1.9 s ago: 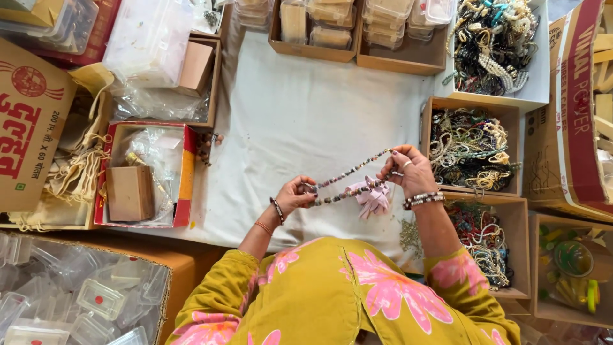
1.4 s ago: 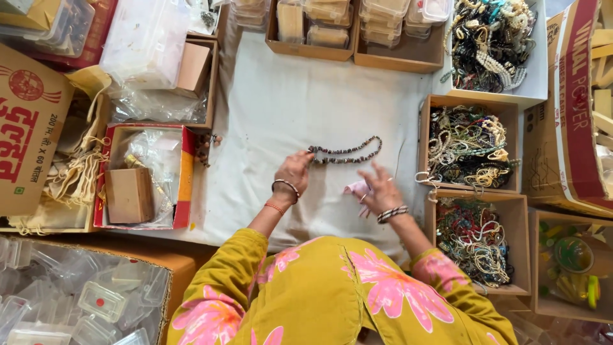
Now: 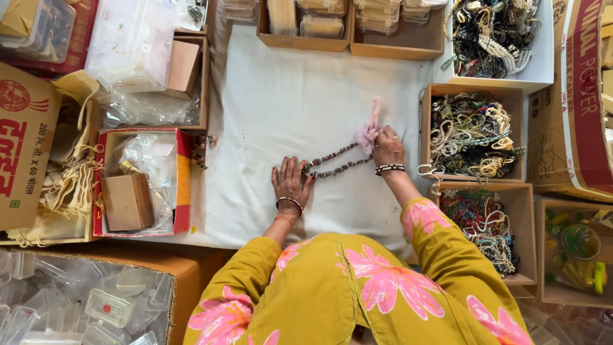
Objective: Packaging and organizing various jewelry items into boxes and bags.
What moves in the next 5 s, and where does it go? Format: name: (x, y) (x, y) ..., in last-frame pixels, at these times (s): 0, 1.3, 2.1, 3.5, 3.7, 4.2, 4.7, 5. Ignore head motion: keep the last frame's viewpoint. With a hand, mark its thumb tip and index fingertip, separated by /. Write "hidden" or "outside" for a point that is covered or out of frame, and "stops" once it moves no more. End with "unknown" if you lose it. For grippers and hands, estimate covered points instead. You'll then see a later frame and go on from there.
dark multicolored bead necklace: (337, 163) (345, 158) (342, 159) (351, 161) (338, 165) (338, 165) (336, 170) (326, 179)
small pink cloth: (369, 132) (314, 165) (323, 158) (316, 182) (351, 164) (378, 165) (374, 169) (374, 169)
left hand: (312, 177)/(305, 161) (311, 177)/(303, 164) (311, 176)/(304, 162) (307, 176)/(307, 162) (312, 178)/(307, 163) (307, 176)/(303, 169) (318, 172)/(318, 168) (309, 168)/(329, 174)
right hand: (372, 138)/(372, 136) (331, 171)/(318, 156) (336, 164)/(330, 148) (335, 179)/(321, 169) (366, 162)/(357, 152) (368, 174)/(367, 160) (324, 185)/(324, 178) (340, 157)/(334, 155)

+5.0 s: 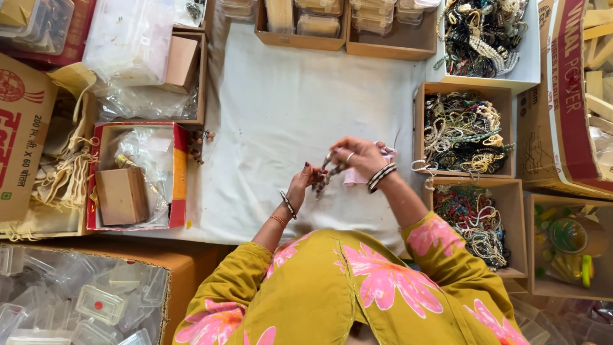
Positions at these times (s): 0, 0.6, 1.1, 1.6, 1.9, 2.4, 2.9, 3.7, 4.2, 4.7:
dark multicolored bead necklace: (324, 175) (332, 156) (338, 152) (329, 163) (341, 154) (332, 166) (327, 169) (336, 168) (333, 183) (333, 185)
small pink cloth: (369, 166) (362, 167) (319, 165) (359, 133) (313, 170) (356, 139) (348, 155) (401, 133) (401, 127) (402, 135)
left hand: (307, 164)/(326, 170) (303, 181)/(302, 170) (302, 184)/(299, 179) (303, 183)/(299, 179) (303, 182)/(298, 180) (303, 182)/(299, 180) (303, 183)/(299, 180) (303, 181)/(300, 176) (297, 176)/(297, 172) (297, 175)/(296, 171)
right hand: (337, 153)/(331, 151) (369, 171)/(363, 156) (316, 177)/(309, 165) (355, 138)/(355, 128) (318, 173)/(310, 164) (352, 145)/(352, 135) (352, 161)/(345, 153) (370, 171)/(366, 162) (385, 146)/(378, 143) (365, 194)/(373, 192)

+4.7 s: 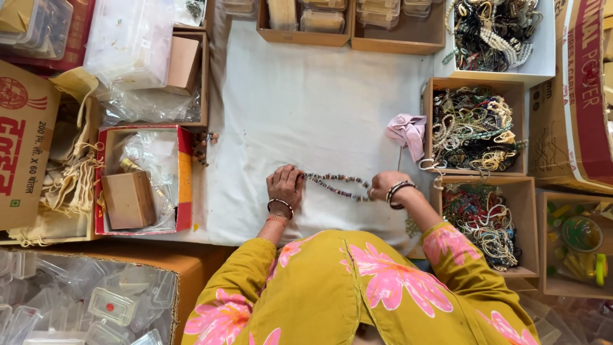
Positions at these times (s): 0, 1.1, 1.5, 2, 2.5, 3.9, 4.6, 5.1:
dark multicolored bead necklace: (337, 185) (340, 140) (335, 157) (332, 158) (337, 160) (331, 166) (329, 167) (344, 164)
small pink cloth: (407, 132) (319, 156) (370, 127) (336, 150) (328, 153) (347, 145) (342, 149) (385, 141)
right hand: (370, 193)/(377, 191) (319, 171)/(310, 162) (363, 130)/(360, 120) (337, 160)/(329, 153) (336, 157)/(327, 153) (350, 152)/(342, 143) (341, 156)/(339, 148) (388, 144)/(383, 138)

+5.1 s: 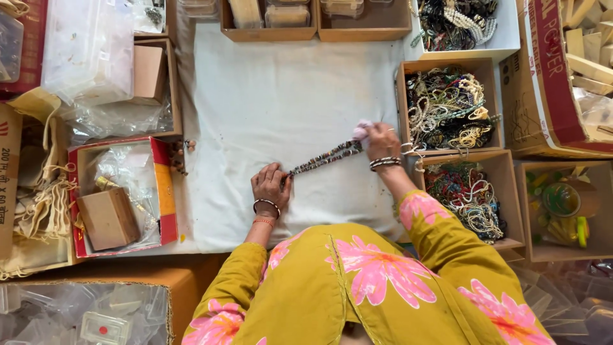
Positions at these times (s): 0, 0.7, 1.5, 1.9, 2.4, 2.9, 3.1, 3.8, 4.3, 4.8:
dark multicolored bead necklace: (327, 157) (313, 164) (311, 176) (333, 166) (385, 101) stops
small pink cloth: (364, 130) (382, 134) (382, 134) (382, 134) (378, 133) (387, 137) (386, 137) (343, 175) (342, 175) (426, 144)
left hand: (289, 179)/(284, 177) (289, 177)/(285, 174) (297, 161)/(313, 159) (300, 162)/(305, 160) (292, 185)/(287, 167) (293, 185)/(287, 168) (291, 185)/(285, 168) (290, 192)/(287, 171) (291, 193)/(289, 172) (296, 192)/(293, 173)
right hand: (367, 133)/(361, 127) (339, 161)/(338, 156) (334, 156)/(327, 157) (344, 145)/(327, 155) (376, 125)/(383, 115) (371, 147)/(370, 134) (374, 147)/(368, 137) (331, 191)/(325, 177) (331, 189)/(328, 177) (424, 133)/(430, 132)

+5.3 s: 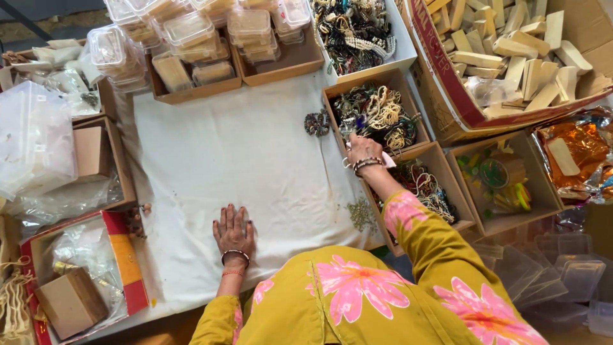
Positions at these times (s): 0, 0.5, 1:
small pink cloth: (375, 155) (391, 114) (382, 134)
right hand: (353, 143)/(356, 140) (385, 107)/(398, 94) (373, 137)/(379, 130)

